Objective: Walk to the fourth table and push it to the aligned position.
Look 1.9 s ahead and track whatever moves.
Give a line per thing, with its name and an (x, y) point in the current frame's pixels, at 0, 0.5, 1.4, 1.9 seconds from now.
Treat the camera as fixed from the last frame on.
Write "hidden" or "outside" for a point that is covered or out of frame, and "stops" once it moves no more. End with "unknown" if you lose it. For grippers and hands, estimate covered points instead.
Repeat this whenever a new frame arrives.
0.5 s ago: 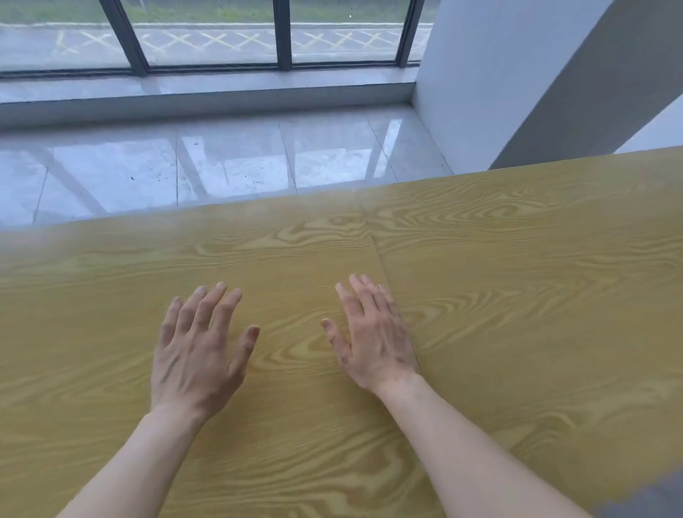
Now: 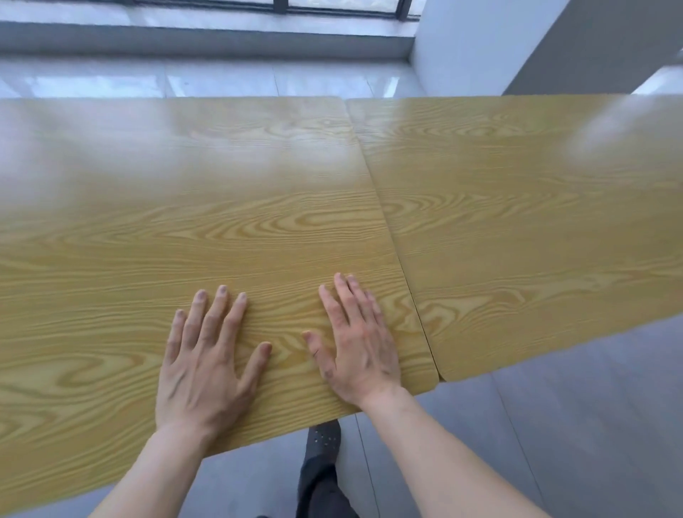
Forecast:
yellow wood-grain table: (187, 246) (209, 242) (197, 244) (168, 240)

